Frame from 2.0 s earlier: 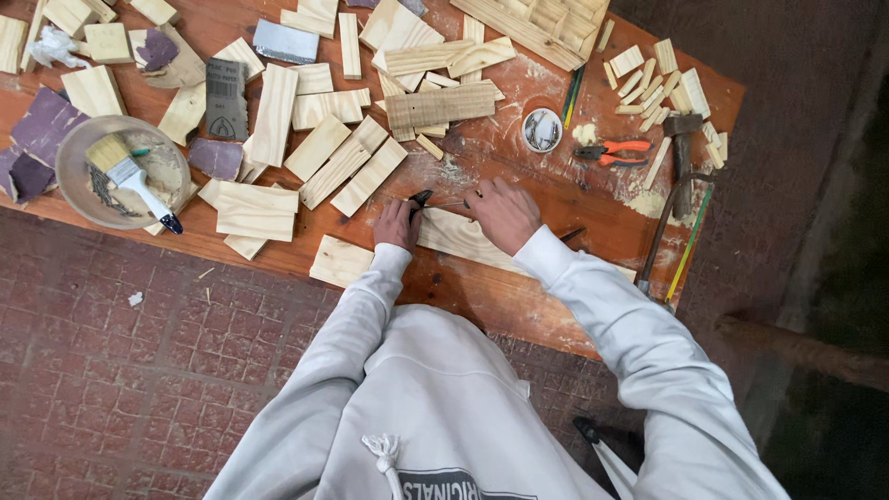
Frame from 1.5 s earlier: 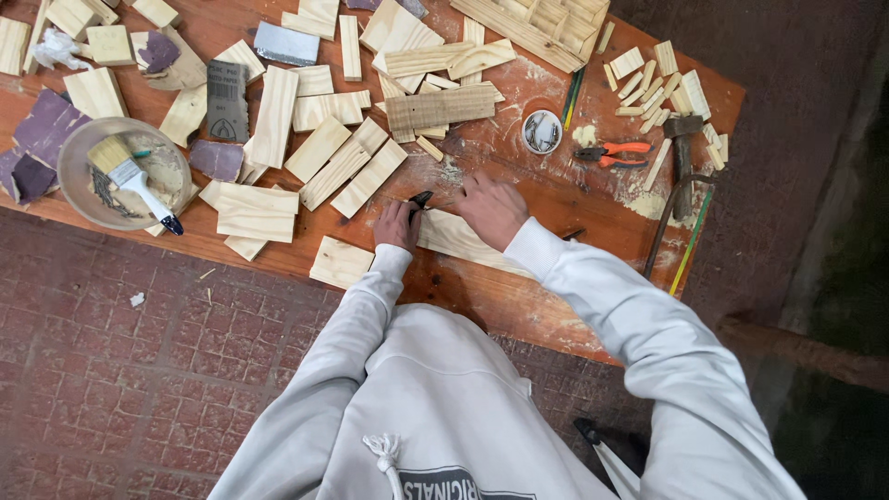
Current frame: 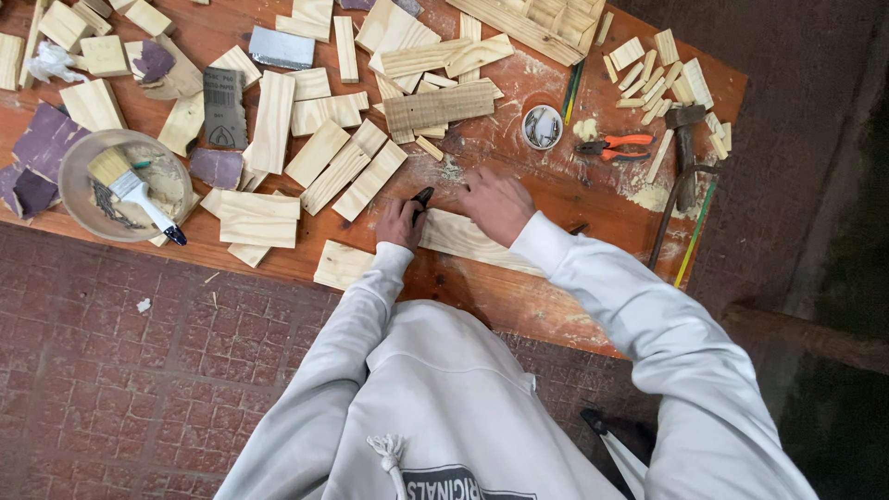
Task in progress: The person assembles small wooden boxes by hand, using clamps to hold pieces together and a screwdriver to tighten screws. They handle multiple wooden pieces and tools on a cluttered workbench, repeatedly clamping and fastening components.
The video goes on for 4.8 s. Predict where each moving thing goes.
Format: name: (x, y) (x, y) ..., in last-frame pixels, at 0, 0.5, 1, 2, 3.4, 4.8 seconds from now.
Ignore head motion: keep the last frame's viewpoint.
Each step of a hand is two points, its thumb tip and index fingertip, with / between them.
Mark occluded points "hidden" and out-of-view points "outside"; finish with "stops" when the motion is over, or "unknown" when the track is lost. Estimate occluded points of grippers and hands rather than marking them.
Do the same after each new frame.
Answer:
right hand: (470, 199)/(468, 199) (479, 199)/(477, 198) (479, 199)/(477, 199) (459, 201)/(458, 203) (447, 197)/(457, 206) (462, 208)/(468, 211)

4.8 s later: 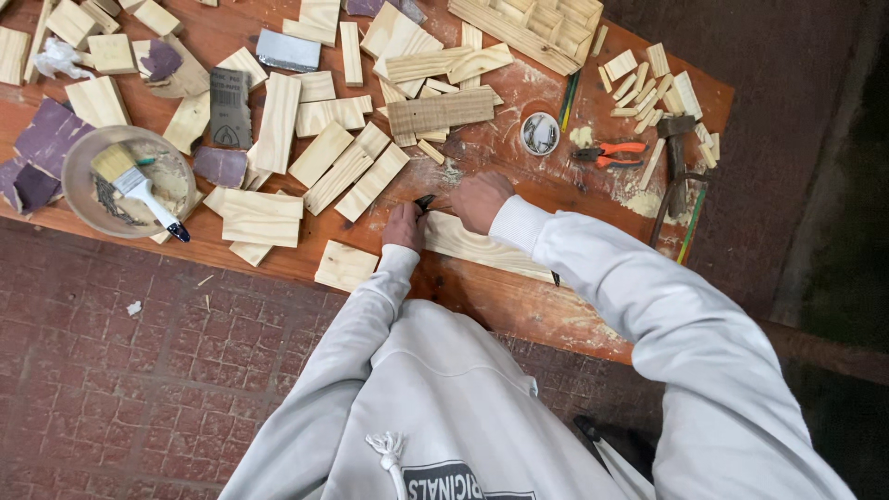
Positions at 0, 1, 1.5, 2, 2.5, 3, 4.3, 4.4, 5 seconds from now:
right hand: (464, 207)/(469, 210) (446, 204)/(448, 197) (462, 203)/(465, 202) (460, 211)/(475, 204) (451, 198)/(451, 193) (454, 206)/(462, 207) (448, 206)/(450, 205) (445, 205)/(450, 202) (453, 202)/(458, 205)

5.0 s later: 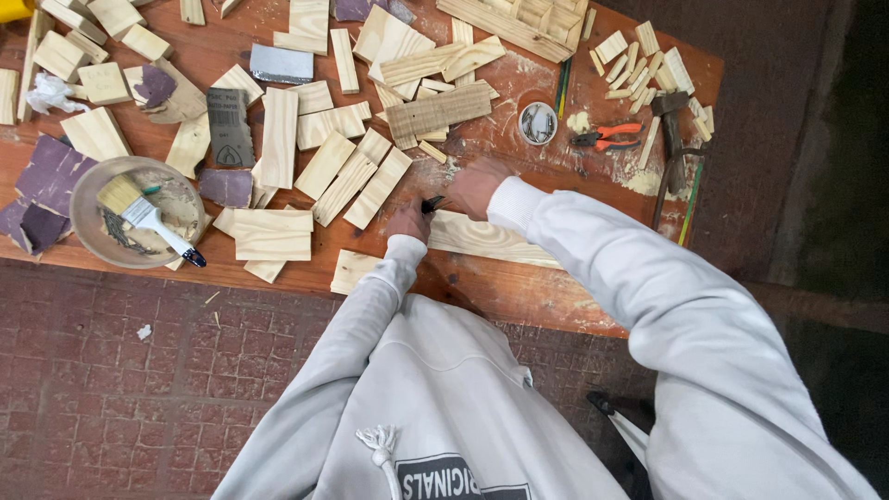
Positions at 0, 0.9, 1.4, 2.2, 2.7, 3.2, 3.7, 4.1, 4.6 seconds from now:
right hand: (465, 201)/(470, 203) (437, 195)/(448, 202) (443, 188)/(446, 196) (452, 210)/(454, 205) (434, 194)/(444, 201) (423, 186)/(437, 199) (446, 198)/(441, 198) (438, 198)/(445, 209) (409, 187)/(418, 200)

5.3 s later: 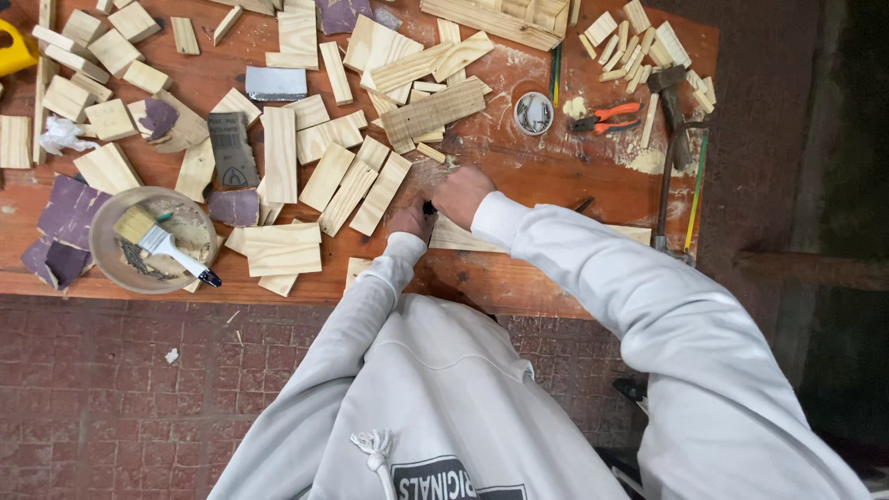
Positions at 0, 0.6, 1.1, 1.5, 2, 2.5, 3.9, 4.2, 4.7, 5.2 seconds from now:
screwdriver with black and green handle: hidden hidden (460, 194) (516, 227) (504, 237) (486, 238) (511, 135) stops
long pale wooden plank: (475, 240) (475, 240) (475, 240) (475, 240) (475, 240) (475, 240) (510, 224) stops
black metal shelf bracket: (428, 208) (430, 208) (429, 215) (426, 213) (433, 213) (422, 214) (396, 190) (393, 198) stops
black metal shelf bracket: (582, 206) (582, 206) (582, 206) (582, 206) (582, 206) (582, 206) (580, 223) (613, 232) (631, 236) (625, 234)
left hand: (435, 214)/(423, 210) (436, 217)/(423, 210) (429, 217)/(422, 207) (429, 220)/(418, 210) (438, 218)/(429, 200) (506, 256)/(491, 252) (486, 239)/(484, 198) (578, 252)/(582, 230) (612, 249)/(606, 219) (602, 248)/(598, 222)
right hand: (446, 185)/(455, 201) (433, 192)/(440, 199) (476, 191)/(483, 209) (523, 247)/(529, 243) (512, 265)/(525, 253) (545, 266)/(547, 264) (574, 245)/(566, 247) (598, 254)/(594, 251) (615, 254)/(613, 261) (614, 253)/(615, 257)

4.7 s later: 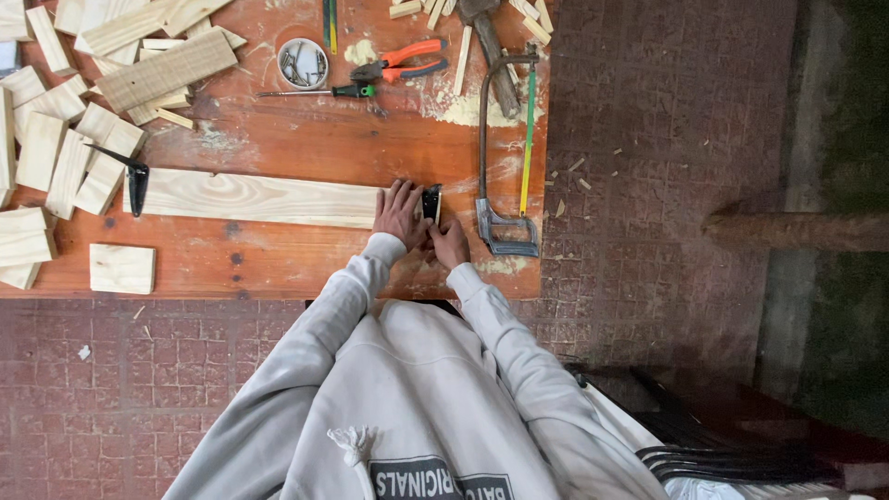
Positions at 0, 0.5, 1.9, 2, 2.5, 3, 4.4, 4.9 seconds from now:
left hand: (431, 220)/(422, 186) (429, 219)/(420, 189) (428, 218)/(421, 189) (428, 218)/(420, 189) (430, 218)/(421, 190) (431, 215)/(419, 182) (280, 122)/(286, 126) (299, 120)/(300, 112)
right hand: (426, 225)/(434, 234) (427, 223)/(435, 228) (426, 224)/(435, 228) (425, 224)/(435, 228) (426, 224)/(436, 227) (440, 219)/(447, 235) (316, 88)/(318, 96) (286, 96)/(288, 114)

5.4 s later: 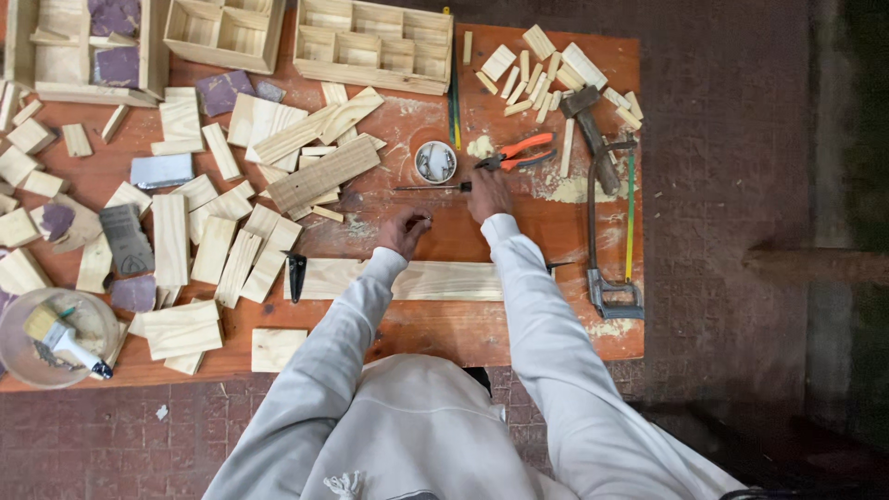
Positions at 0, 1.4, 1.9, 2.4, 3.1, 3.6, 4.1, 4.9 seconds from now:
screwdriver with black and green handle: (447, 187) (630, 312) (599, 303) (599, 305) (594, 305) (595, 307) (596, 308) (564, 259)
small metal screw: (421, 219) (511, 278) (526, 272) (529, 265) hidden hidden hidden hidden
left hand: (431, 221)/(431, 216) (524, 281)/(524, 277) (529, 276)/(531, 269) (531, 271)/(527, 265) (537, 271)/(534, 268) (543, 271)/(539, 269) (547, 271)/(539, 269) (550, 279)/(538, 263)
right hand: (466, 192)/(467, 178) (668, 329)/(664, 320) (637, 320)/(634, 312) (638, 320)/(634, 312) (632, 320)/(629, 313) (635, 320)/(630, 311) (638, 323)/(637, 316) (578, 291)/(588, 279)

